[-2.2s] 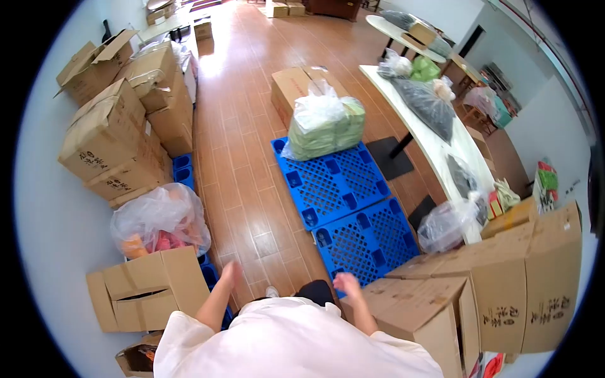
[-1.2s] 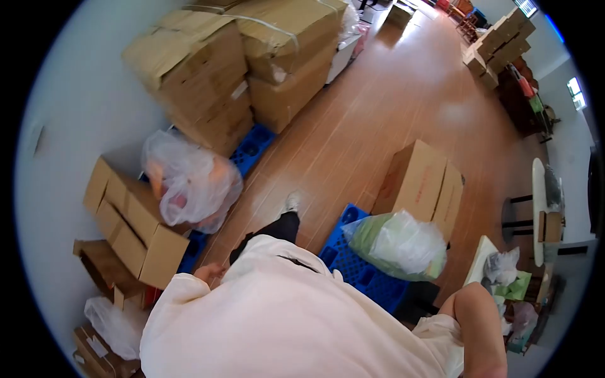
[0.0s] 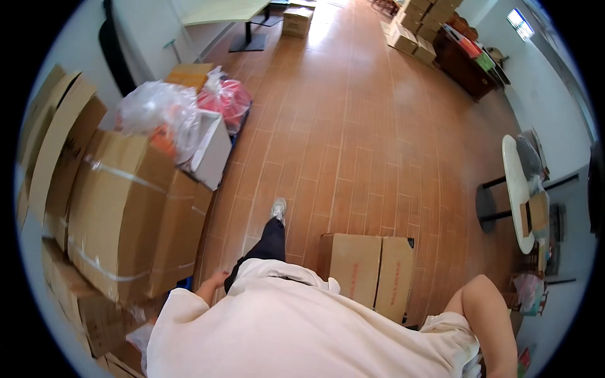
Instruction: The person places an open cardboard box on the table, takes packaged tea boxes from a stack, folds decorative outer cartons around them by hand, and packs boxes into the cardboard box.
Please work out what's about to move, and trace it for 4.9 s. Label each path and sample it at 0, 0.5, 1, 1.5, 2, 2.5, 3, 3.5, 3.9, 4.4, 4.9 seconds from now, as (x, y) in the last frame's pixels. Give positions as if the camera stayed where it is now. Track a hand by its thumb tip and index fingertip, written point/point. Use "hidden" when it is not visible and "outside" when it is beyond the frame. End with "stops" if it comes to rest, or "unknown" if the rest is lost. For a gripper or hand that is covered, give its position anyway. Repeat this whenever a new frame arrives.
left hand: (227, 271)/(224, 272) (286, 138)/(282, 138) (362, 140)/(358, 141) (411, 147)/(407, 147) (466, 164)/(465, 163) (491, 215)/(487, 215) (497, 238)/(495, 236) (505, 289)/(504, 289) (500, 293)/(499, 292) (504, 308)/(502, 307) (506, 321)/(504, 318)
right hand: outside (515, 156)/(520, 139) (531, 139)/(534, 135) (561, 184)/(560, 178) (559, 223)/(558, 214) (545, 280)/(544, 276) (526, 294)/(525, 293) (503, 313)/(499, 317) (510, 330)/(508, 333) (493, 339)/(491, 339) (491, 348)/(488, 349)

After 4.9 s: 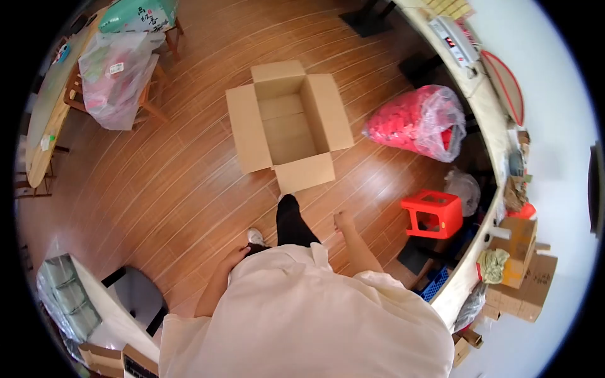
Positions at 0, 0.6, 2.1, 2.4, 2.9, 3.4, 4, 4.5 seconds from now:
open brown cardboard box: (288, 125) (286, 124) (366, 13) outside outside outside outside outside
left hand: (250, 247)/(248, 249) (275, 209)/(263, 197) (343, 39)/(342, 39) (340, 3)/(338, 4) outside outside outside outside
right hand: (334, 215)/(337, 218) (310, 160)/(317, 171) (393, 49)/(385, 54) (429, 19)/(438, 24) outside outside outside outside

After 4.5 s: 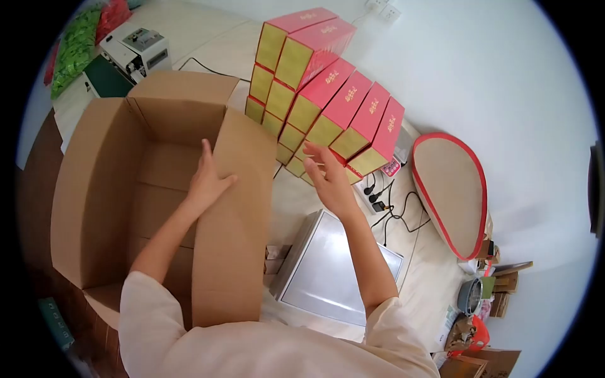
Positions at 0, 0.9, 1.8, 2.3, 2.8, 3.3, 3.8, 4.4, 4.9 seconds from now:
open brown cardboard box: (165, 200) (147, 214) (159, 214) (155, 213) (135, 225) outside (462, 329) (431, 329) (431, 308)
left hand: (234, 175)/(208, 140) (210, 203)/(202, 174) (225, 181)/(214, 164) (95, 228)/(79, 214) (72, 260)/(65, 263) unknown
right hand: (309, 159)/(311, 146) (309, 233)/(305, 220) (250, 270)/(256, 248) (192, 302)/(221, 263) (195, 300)/(209, 266) outside/(423, 370) outside (448, 360)/(453, 356) (463, 329)/(466, 327)

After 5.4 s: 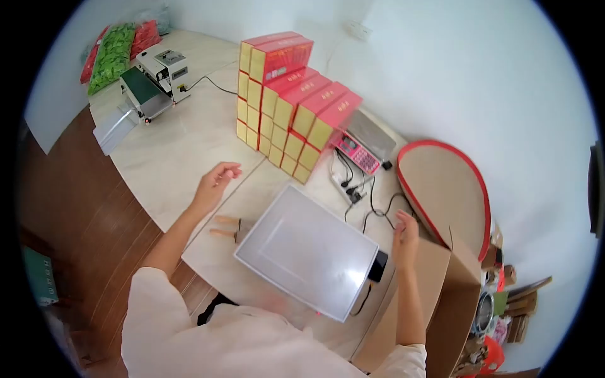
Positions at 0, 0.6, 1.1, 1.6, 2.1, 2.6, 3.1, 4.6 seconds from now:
pair of red and gold tea boxes: (274, 55) (274, 55) (279, 63) (297, 102) (317, 251) (312, 256) (310, 256) (303, 247)
left hand: (231, 173)/(238, 167) (235, 38)/(241, 40) (257, 38)/(268, 48) (253, 117)/(250, 91) (309, 296)/(294, 260) (313, 288)/(290, 269) (284, 219)/(281, 211) (271, 211)/(272, 216)
right hand: (400, 224)/(400, 215) (254, 77)/(279, 61) (288, 50)/(286, 55) (341, 108)/(325, 102) (359, 243)/(340, 233) (348, 242)/(338, 232) (373, 265)/(370, 256) (357, 244)/(352, 240)

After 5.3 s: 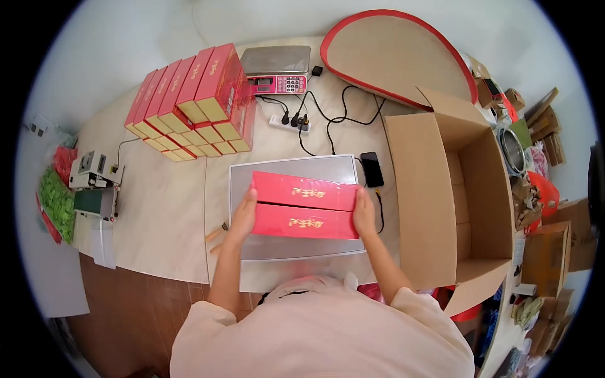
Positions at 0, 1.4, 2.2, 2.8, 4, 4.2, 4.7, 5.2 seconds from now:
pair of red and gold tea boxes: (305, 206) (273, 221) (267, 194) (271, 196) (271, 195) (276, 189) (289, 187) (266, 213)
left hand: (252, 190)/(258, 187) (264, 256)/(264, 249) (251, 217)/(237, 200) (225, 166)/(227, 153) (229, 165)/(246, 161) (235, 193)/(247, 186) (241, 198)/(262, 197) (293, 243)/(241, 234)
right hand: (361, 189)/(354, 187) (243, 180)/(254, 180) (285, 220)/(302, 181) (292, 162)/(301, 140) (305, 149)/(290, 150) (320, 170)/(307, 170) (308, 190)/(307, 191) (262, 175)/(257, 181)

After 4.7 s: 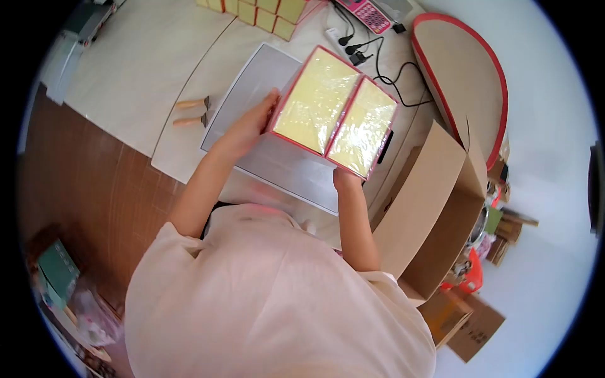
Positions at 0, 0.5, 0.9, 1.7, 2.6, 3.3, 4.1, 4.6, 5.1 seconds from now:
pair of red and gold tea boxes: (331, 115) (293, 128) (296, 135) (315, 145) (234, 115) (329, 147) (297, 131) (370, 134) (369, 132)
left hand: (276, 92)/(293, 103) (296, 178)/(241, 132) (297, 177)/(248, 147) (264, 92)/(266, 104) (167, 84)/(181, 90) (293, 94)/(290, 101) (259, 146)/(255, 131) (343, 179)/(324, 110) (325, 169)/(318, 110)
right hand: (346, 133)/(335, 128) (327, 87)/(306, 84) (329, 100)/(310, 98) (391, 163)/(376, 145) (314, 106)/(308, 96) (389, 169)/(381, 157) (301, 94)/(295, 96) (413, 176)/(403, 134) (402, 180)/(390, 151)

